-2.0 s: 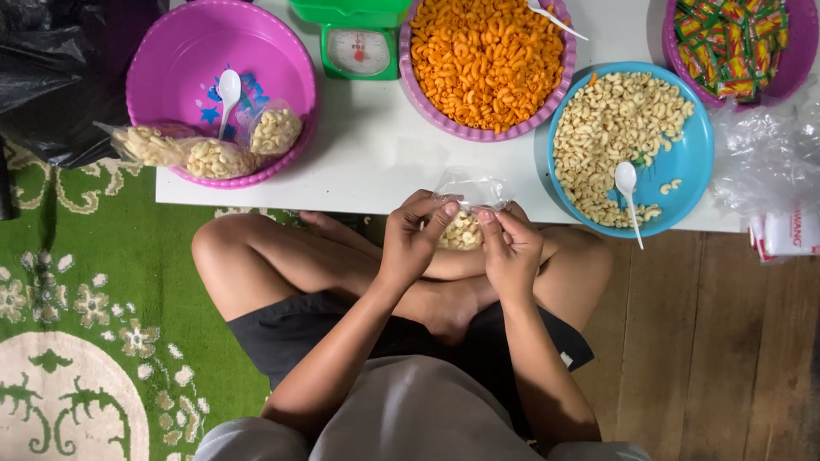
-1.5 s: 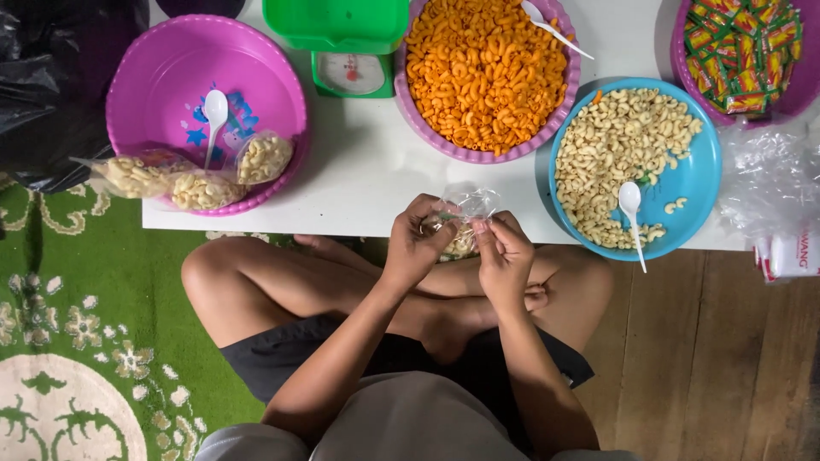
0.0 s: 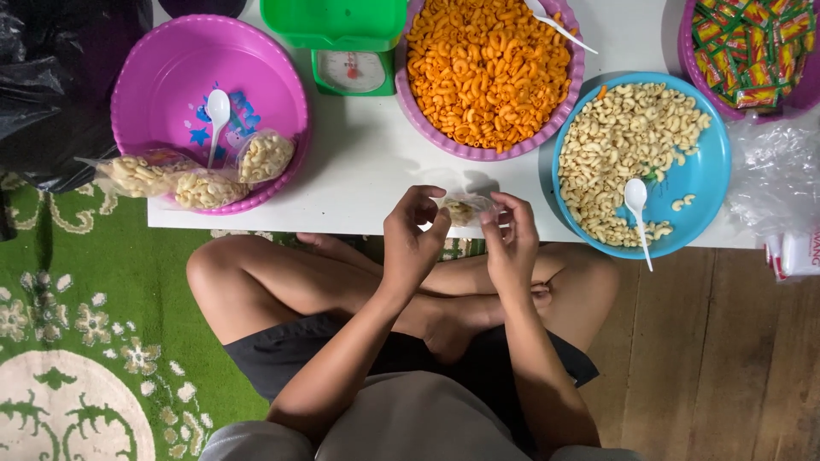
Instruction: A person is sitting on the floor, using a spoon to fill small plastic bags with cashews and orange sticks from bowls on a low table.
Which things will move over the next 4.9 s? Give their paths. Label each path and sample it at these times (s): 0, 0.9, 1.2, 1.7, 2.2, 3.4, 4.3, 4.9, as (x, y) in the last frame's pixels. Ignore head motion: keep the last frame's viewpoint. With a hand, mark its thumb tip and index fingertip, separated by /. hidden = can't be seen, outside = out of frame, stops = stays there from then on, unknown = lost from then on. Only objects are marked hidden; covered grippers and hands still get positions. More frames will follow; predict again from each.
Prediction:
white plastic spoon: (639, 216) (638, 205) (637, 211) (673, 184) (662, 201) (481, 210) (632, 208) (633, 210)
right hand: (486, 214)/(494, 193) (627, 204)/(642, 197) (637, 220)/(643, 225) (681, 201)/(672, 190) (665, 215)/(662, 208) (509, 236)/(496, 222) (650, 225)/(663, 218) (487, 209)/(481, 203)

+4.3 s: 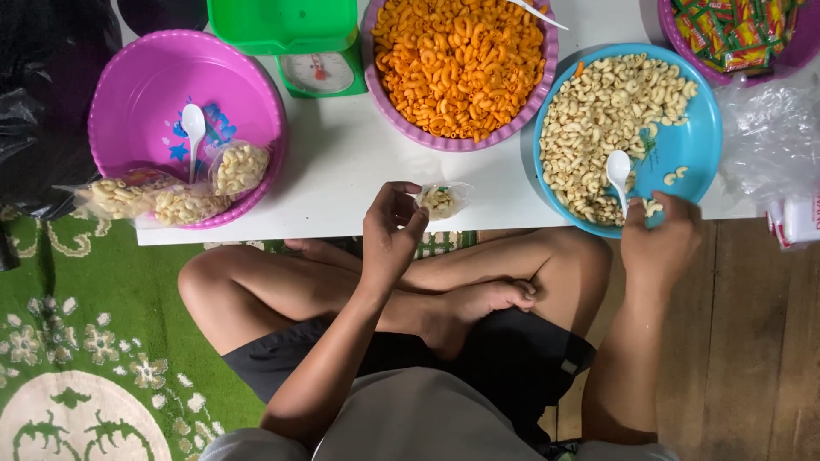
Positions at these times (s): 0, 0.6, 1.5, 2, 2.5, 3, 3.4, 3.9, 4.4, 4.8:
small clear plastic bag of cashews: (441, 201) (439, 205) (432, 275) (445, 282) (444, 291) (438, 287) (441, 274) (444, 247) (426, 212) (428, 209)
left hand: (422, 209)/(421, 196) (420, 214)/(420, 205) (413, 251)/(413, 257) (432, 277)/(441, 265) (436, 285)/(443, 285) (421, 268)/(434, 285) (434, 265)/(436, 248) (427, 238)/(435, 221) (390, 202)/(390, 185) (416, 201)/(399, 184)
right hand: (640, 202)/(653, 193) (466, 201)/(459, 195) (428, 274)/(424, 224) (457, 262)/(449, 254) (464, 268)/(452, 265) (456, 278)/(452, 272) (459, 255)/(444, 254) (467, 226)/(454, 225) (448, 210)/(442, 214) (457, 206)/(440, 207)

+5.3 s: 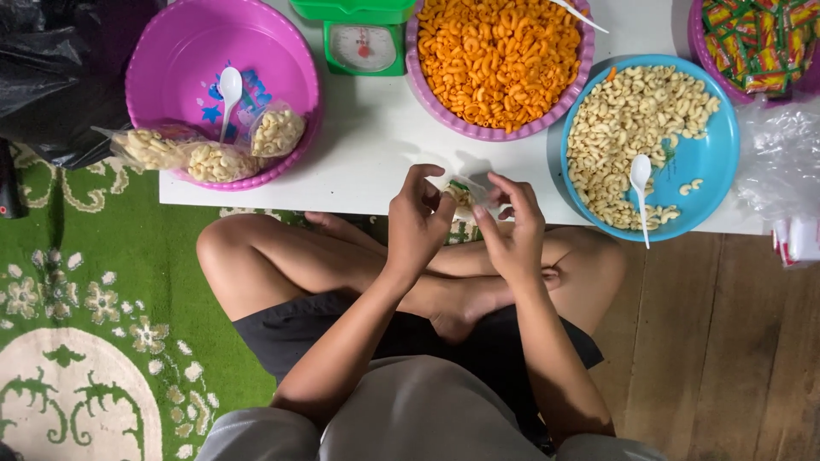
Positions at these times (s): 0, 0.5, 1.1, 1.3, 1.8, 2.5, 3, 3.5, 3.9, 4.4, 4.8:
white plastic spoon: (641, 192) (641, 192) (642, 194) (674, 187) (658, 188) (592, 185) (493, 195) (598, 186) (664, 196) (642, 191) (631, 195)
left hand: (443, 198)/(440, 176) (446, 178)/(446, 164) (456, 179)/(455, 173) (456, 179)/(454, 172) (456, 178)/(454, 172) (453, 189)/(452, 175) (449, 187)/(451, 175) (449, 186)/(451, 176) (453, 178)/(454, 174) stops
right hand: (479, 204)/(492, 172) (555, 188)/(566, 167) (637, 204)/(641, 217) (678, 206)/(674, 201) (660, 206)/(661, 191) (600, 216)/(591, 196) (524, 223)/(512, 206) (613, 217)/(608, 193) (671, 218)/(668, 202) (644, 215)/(645, 199) (639, 219)/(637, 200)

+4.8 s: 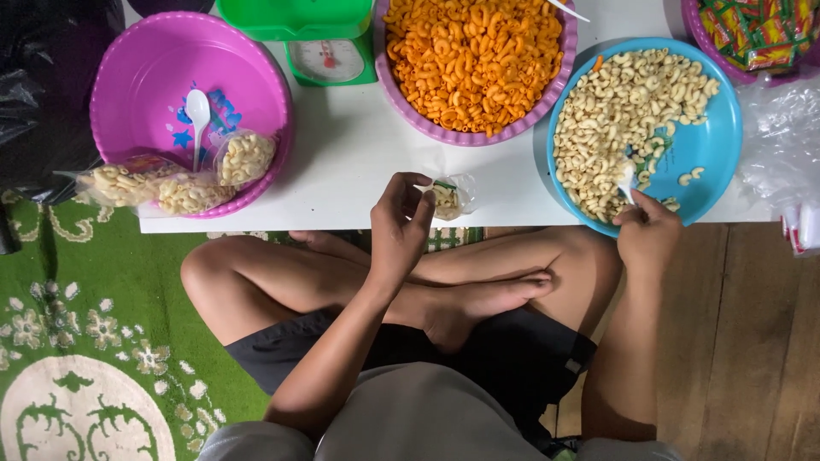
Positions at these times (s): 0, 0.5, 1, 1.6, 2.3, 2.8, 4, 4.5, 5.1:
small clear plastic bag of cashews: (448, 197) (449, 197) (448, 198) (444, 202) (448, 202) (448, 200) (439, 266) (460, 279) (453, 303)
white plastic spoon: (627, 187) (646, 188) (643, 184) (485, 198) (473, 198) (490, 190) (640, 193) stops
left hand: (428, 194)/(430, 188) (427, 193)/(429, 188) (428, 194)/(429, 188) (425, 193)/(429, 183) (425, 195)/(429, 185) (423, 194)/(426, 184) (417, 253)/(413, 236) (462, 274)/(456, 276) (437, 291)/(455, 298)
right hand: (636, 212)/(633, 191) (653, 217)/(652, 195) (646, 215)/(648, 194) (516, 227)/(495, 204) (506, 223)/(490, 204) (516, 219)/(500, 200) (459, 247)/(443, 240) (492, 265)/(478, 269) (467, 280)/(465, 280)

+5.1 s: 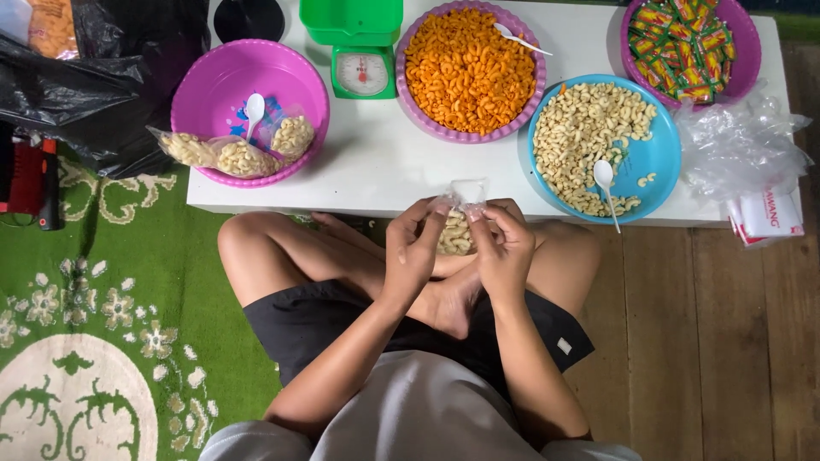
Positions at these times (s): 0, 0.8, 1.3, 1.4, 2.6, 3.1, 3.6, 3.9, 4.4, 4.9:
small clear plastic bag of cashews: (456, 223) (454, 223) (457, 216) (458, 207) (449, 166) (449, 165) (449, 161) (449, 162) (454, 164) (453, 171)
white plastic spoon: (606, 190) (606, 190) (606, 190) (606, 190) (606, 190) (606, 190) (609, 193) (633, 185) (614, 182) (589, 176)
left hand: (445, 198)/(458, 207) (442, 202)/(446, 221) (450, 199)/(454, 200) (451, 189)/(454, 196) (429, 167)/(427, 153) (430, 167)/(429, 152) (434, 157)/(432, 150) (434, 159)/(434, 152) (435, 162)/(435, 154) (436, 168)/(436, 158)
right hand: (467, 214)/(465, 214) (463, 211)/(456, 206) (475, 196)/(462, 202) (474, 194)/(460, 198) (461, 176)/(461, 154) (467, 167)/(466, 157) (613, 203)/(618, 201) (639, 205)/(637, 196) (620, 200)/(615, 190) (596, 199)/(592, 185)

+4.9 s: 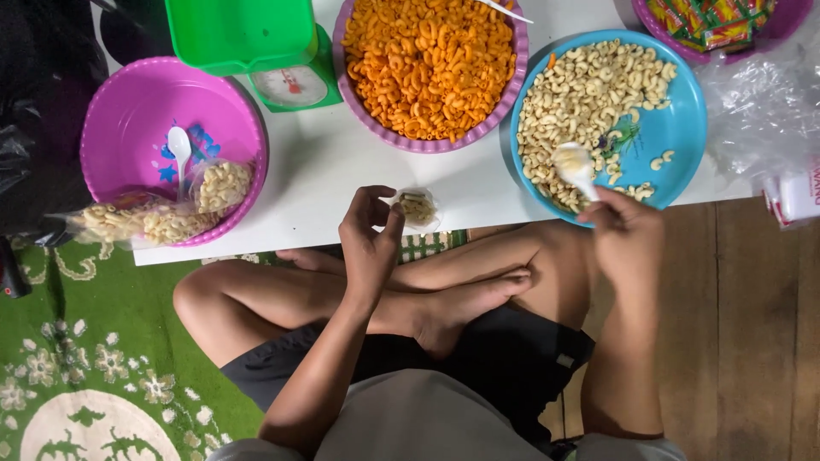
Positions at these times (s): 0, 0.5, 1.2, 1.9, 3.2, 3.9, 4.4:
white plastic spoon: (586, 183) (431, 212) (619, 161) (649, 136) (618, 155) (462, 202) (539, 178)
right hand: (596, 209)/(590, 191) (463, 231)/(444, 218) (633, 195)/(625, 169) (659, 157)/(653, 143) (629, 182)/(625, 170) (496, 225)/(481, 215) (566, 210)/(552, 193)

